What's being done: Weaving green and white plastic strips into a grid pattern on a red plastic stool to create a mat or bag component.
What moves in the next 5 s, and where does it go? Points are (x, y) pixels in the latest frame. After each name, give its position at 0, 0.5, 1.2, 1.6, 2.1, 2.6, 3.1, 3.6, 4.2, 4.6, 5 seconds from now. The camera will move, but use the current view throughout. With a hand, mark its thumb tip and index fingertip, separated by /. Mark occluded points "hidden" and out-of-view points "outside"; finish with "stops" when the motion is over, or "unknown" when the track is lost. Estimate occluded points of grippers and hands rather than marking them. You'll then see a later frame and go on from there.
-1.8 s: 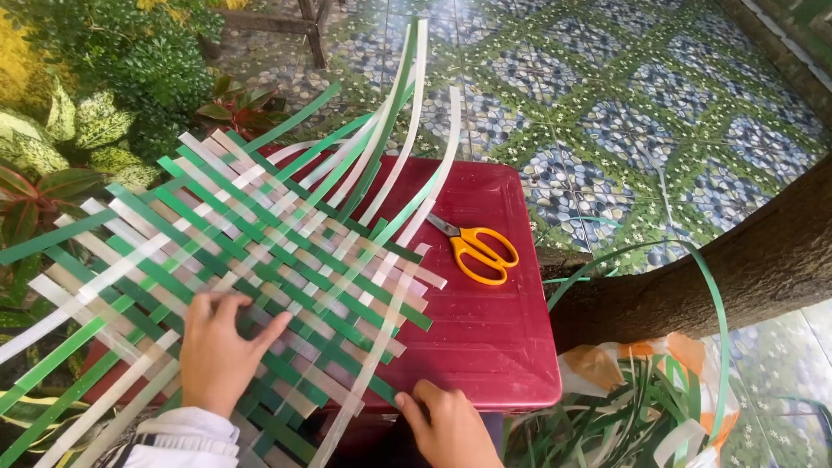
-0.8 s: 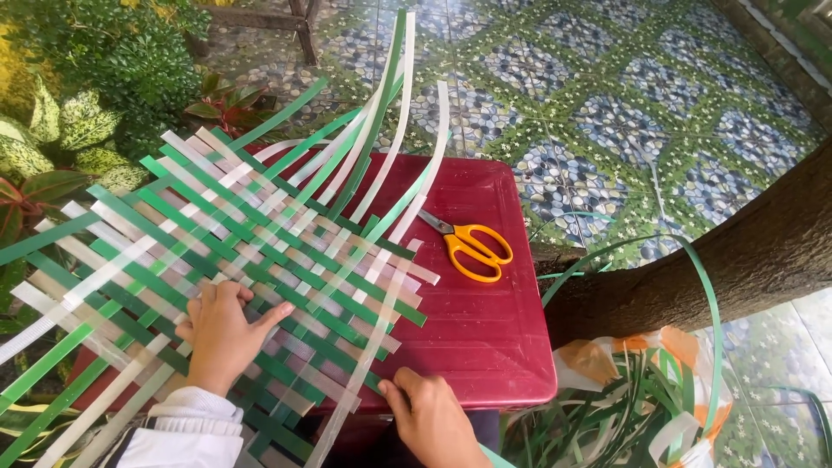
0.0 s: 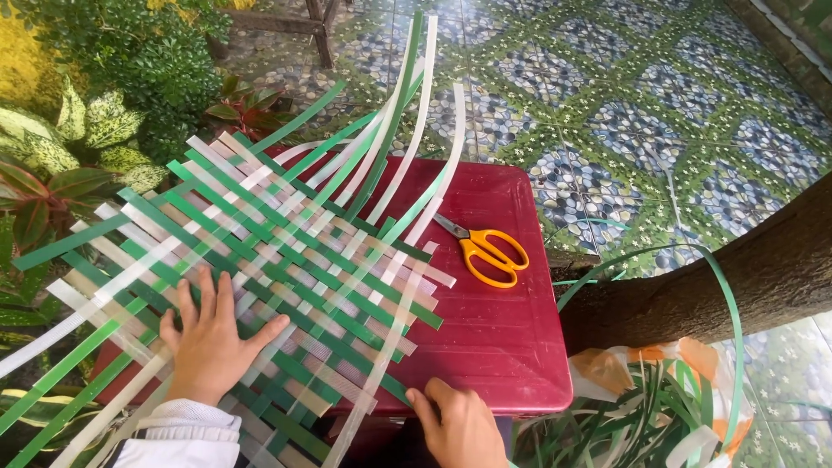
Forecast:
green plastic strip: (393, 386) (388, 384) (387, 391) (387, 386) (408, 373) (410, 371) (407, 369) (403, 376) (402, 379) (399, 394) (400, 393)
left hand: (284, 317)/(226, 271) (238, 286)/(229, 282) (253, 289)/(240, 288) (253, 290)/(233, 278) (239, 295)/(235, 299) (236, 308)/(241, 309) (232, 308)/(244, 306) (236, 332)/(233, 320) (212, 350)/(225, 319) (255, 316)/(232, 309) (258, 320)/(234, 298)
right hand: (410, 394)/(433, 413) (398, 386)/(419, 406) (394, 395)/(420, 417) (397, 386)/(420, 410) (417, 371)/(439, 393) (418, 368)/(445, 389) (416, 365)/(445, 390) (413, 373)/(441, 397) (411, 376)/(437, 399) (407, 390)/(428, 414) (407, 390)/(429, 415)

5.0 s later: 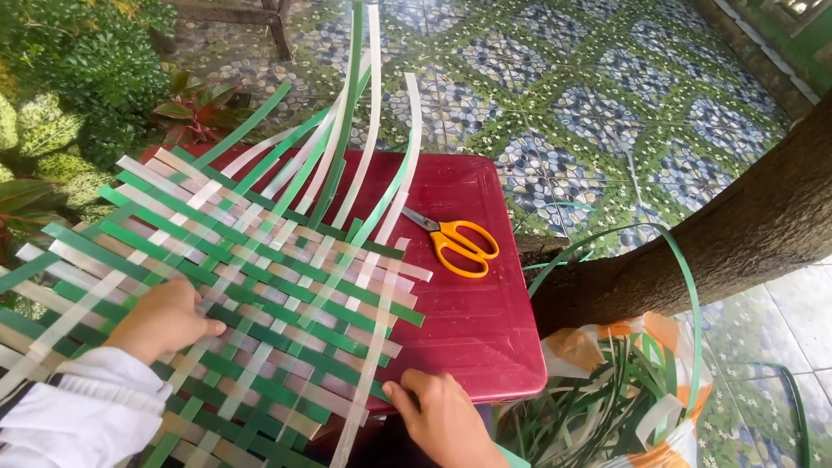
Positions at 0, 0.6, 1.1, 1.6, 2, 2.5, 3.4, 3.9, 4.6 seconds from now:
green plastic strip: (378, 390) (379, 386) (377, 387) (378, 390) (379, 387) (379, 385) (373, 376) (372, 373) (390, 377)
left hand: (225, 328)/(197, 307) (220, 323)/(200, 307) (217, 311)/(201, 313) (218, 311)/(206, 301) (221, 311)/(204, 322) (214, 308)/(200, 297) (214, 305)/(195, 326) (213, 290)/(182, 325) (194, 344)/(200, 265)
right hand: (386, 386)/(409, 409) (387, 383)/(410, 405) (384, 384)/(414, 407) (385, 387)/(422, 410) (386, 384)/(419, 408) (385, 383)/(415, 406) (375, 366)/(399, 379) (376, 363)/(395, 367) (413, 382)/(435, 399)

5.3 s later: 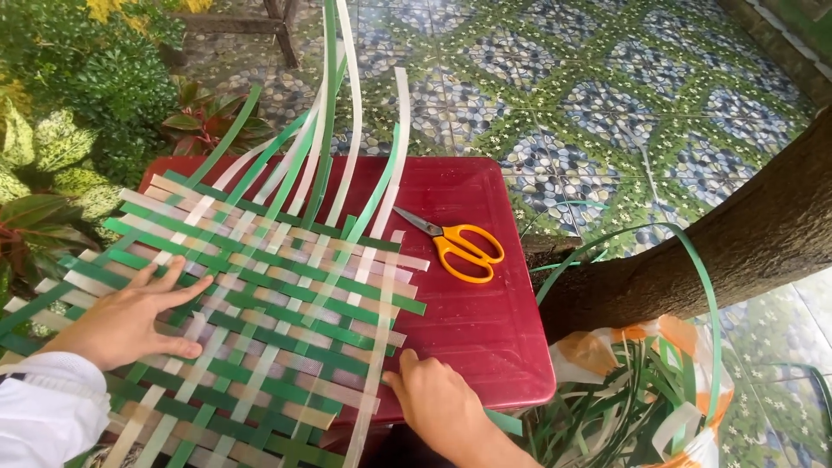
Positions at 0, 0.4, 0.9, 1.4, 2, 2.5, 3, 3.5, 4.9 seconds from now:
green plastic strip: (385, 377) (380, 375) (393, 377) (394, 376) (390, 377) (393, 376) (394, 378) (394, 377) (403, 386)
left hand: (202, 357)/(213, 277) (205, 356)/(182, 255) (205, 358)/(188, 251) (205, 357)/(188, 256) (202, 357)/(197, 265) (203, 356)/(200, 267) (201, 357)/(200, 268) (201, 357)/(201, 268) (213, 327)/(189, 263)
right hand: (388, 379)/(412, 377) (388, 375)/(411, 370) (414, 384)/(448, 406) (407, 374)/(436, 407) (395, 383)/(434, 403) (414, 383)/(456, 409) (422, 385)/(465, 410) (426, 384)/(470, 407) (446, 373)/(444, 400)

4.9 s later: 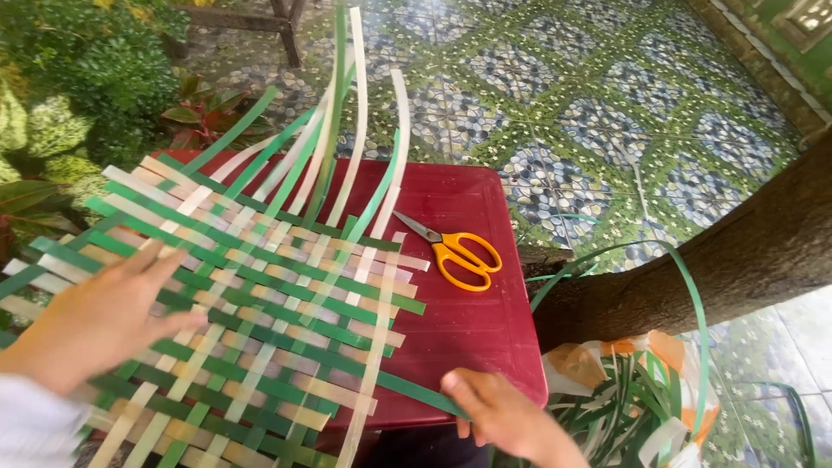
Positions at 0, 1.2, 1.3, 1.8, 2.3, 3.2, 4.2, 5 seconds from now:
green plastic strip: (403, 387) (369, 367) stops
left hand: (213, 322)/(191, 256) (251, 430)/(239, 365) (261, 427)/(253, 352) (262, 427)/(261, 342) (262, 430)/(263, 345) (258, 451)/(261, 349) (258, 448)/(261, 347) (251, 467)/(265, 350)
right hand: (444, 377)/(440, 403) (385, 361)/(390, 361) (380, 366)/(381, 360) (359, 371)/(373, 342) (410, 409)/(402, 422) (395, 373)/(401, 347) (367, 366)/(404, 318) (362, 375)/(385, 307)

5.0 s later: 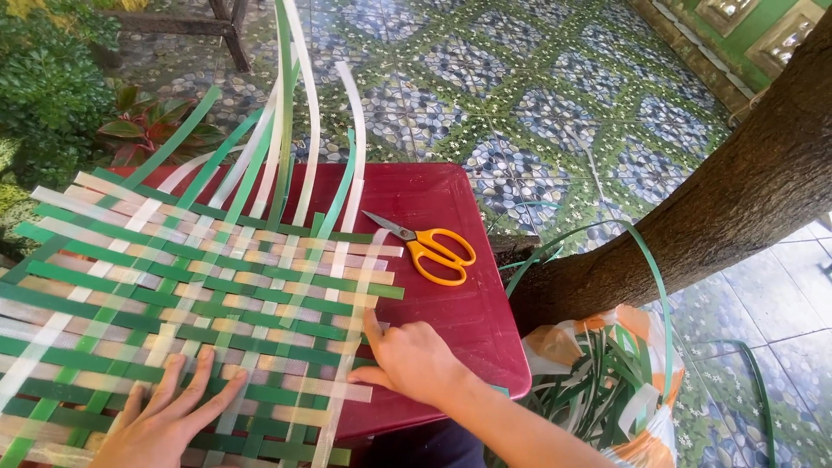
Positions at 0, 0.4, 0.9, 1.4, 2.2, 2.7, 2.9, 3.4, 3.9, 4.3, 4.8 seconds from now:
curled white plastic strip: (637, 403) (637, 403) (637, 403) (637, 403) (637, 403) (637, 403) (637, 403) (635, 406) (683, 451) (576, 439) (648, 387)
left hand: outside/(244, 370) outside/(246, 369) outside/(246, 369) (284, 451)/(270, 347) (265, 440)/(248, 357) (279, 426)/(271, 353) (292, 418)/(273, 342) (293, 405)/(275, 335) (289, 414)/(274, 345) (291, 414)/(274, 343) (290, 423)/(273, 351)
right hand: (350, 381)/(366, 310) (342, 377)/(356, 311) (339, 376)/(351, 309) (424, 389)/(434, 330) (377, 377)/(399, 325) (687, 413)/(700, 403) (687, 358)/(726, 351) (608, 398)/(647, 399) (734, 420)/(747, 415) (499, 454)/(504, 439) (796, 467)/(741, 459)

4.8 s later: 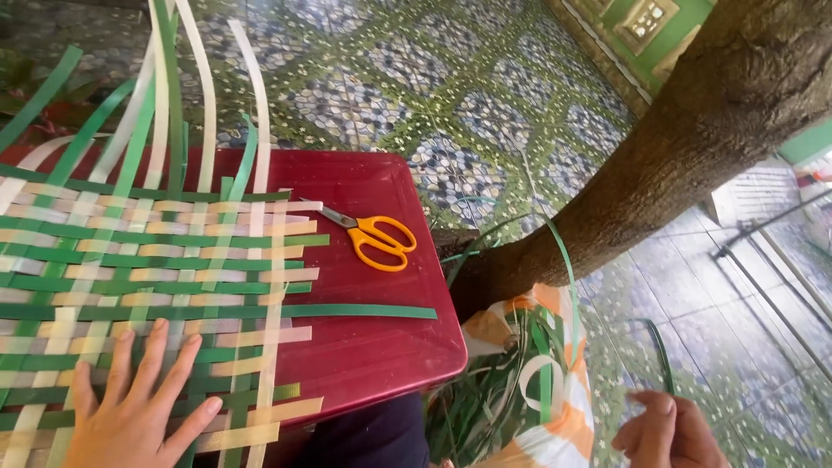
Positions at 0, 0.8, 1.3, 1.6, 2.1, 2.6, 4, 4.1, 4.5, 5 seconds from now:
green and white woven mat: (88, 292) (88, 292) (88, 292) (88, 292) (88, 292) (88, 292) (88, 292) (88, 292) (88, 292) (65, 307)
long white plastic strip: hidden hidden hidden hidden (486, 387) (302, 430) (410, 337) (403, 336) (403, 353) (363, 356)
left hand: (220, 410)/(199, 337) (219, 400)/(197, 328) (218, 393)/(194, 325) (218, 395)/(196, 327) (205, 384)/(190, 326) unknown
right hand: (664, 393)/(628, 394) (513, 346)/(536, 336) (502, 352)/(532, 344) (480, 361)/(476, 368) (573, 329)/(519, 338) (316, 420)/(360, 434) (349, 322)/(387, 348) (342, 326)/(382, 350) (356, 340)/(396, 357) (298, 346)/(335, 366)

